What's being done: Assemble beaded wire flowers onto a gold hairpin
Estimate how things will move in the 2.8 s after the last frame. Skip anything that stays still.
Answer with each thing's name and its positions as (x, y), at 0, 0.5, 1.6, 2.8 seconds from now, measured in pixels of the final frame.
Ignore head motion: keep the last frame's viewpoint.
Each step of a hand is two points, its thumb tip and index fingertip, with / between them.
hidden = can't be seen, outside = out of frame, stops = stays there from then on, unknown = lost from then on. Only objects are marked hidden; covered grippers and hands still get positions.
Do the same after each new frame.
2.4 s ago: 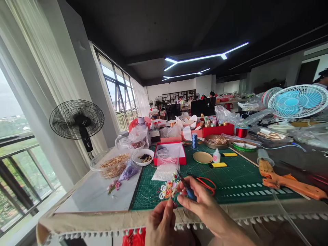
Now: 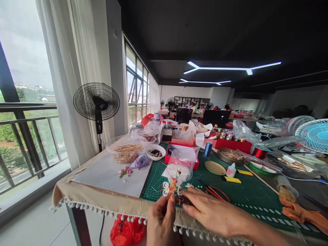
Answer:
beaded flower hairpin cluster: (172, 185) (168, 183) (170, 181) (220, 206)
blue-handled pliers: (183, 200) (183, 197) (179, 193) hidden
left hand: (177, 195)/(181, 203) (174, 193)/(174, 204) (176, 192)/(174, 197) (218, 209)/(216, 230)
right hand: (184, 206)/(177, 197) (182, 202)/(179, 198) (181, 196)/(183, 200) (205, 204)/(207, 198)

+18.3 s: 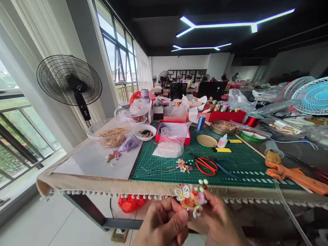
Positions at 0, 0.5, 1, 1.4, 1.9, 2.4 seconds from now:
beaded flower hairpin cluster: (191, 199) (189, 197) (191, 193) (203, 220) (187, 193) (182, 190)
left hand: (190, 208)/(183, 219) (175, 216)/(181, 213) (192, 202)/(188, 214) (187, 220)/(193, 233) (174, 206)/(181, 207) (185, 200)/(183, 210)
right hand: (190, 197)/(199, 210) (200, 219)/(205, 236) (199, 206)/(209, 219) (189, 200)/(203, 207) unknown

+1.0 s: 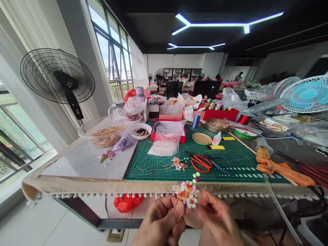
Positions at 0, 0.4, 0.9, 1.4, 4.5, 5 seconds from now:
beaded flower hairpin cluster: (187, 193) (198, 219) (183, 192) (177, 190) (194, 211) (190, 199)
left hand: (187, 202)/(183, 213) (182, 220)/(188, 232) (170, 206)/(176, 206) (180, 200)/(178, 210) (195, 221)/(197, 245) (175, 217)/(181, 200)
right hand: (194, 206)/(204, 217) (184, 199)/(198, 206) unknown

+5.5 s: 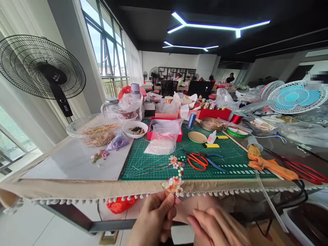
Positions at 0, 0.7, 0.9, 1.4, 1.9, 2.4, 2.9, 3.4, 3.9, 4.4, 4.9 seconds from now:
beaded flower hairpin cluster: (174, 185) (182, 186) (195, 202) (192, 196) (181, 181) (187, 182) (213, 215) (187, 186) (178, 182) (176, 174) (175, 176)
left hand: (177, 194)/(178, 207) (182, 196)/(185, 207) (197, 211)/(197, 232) (177, 213)/(181, 196) (186, 190)/(182, 199) (190, 192)/(188, 201) (214, 230)/outside (176, 202)/(181, 202) (165, 201)/(170, 185) (168, 188)/(176, 186) (167, 189)/(173, 185)

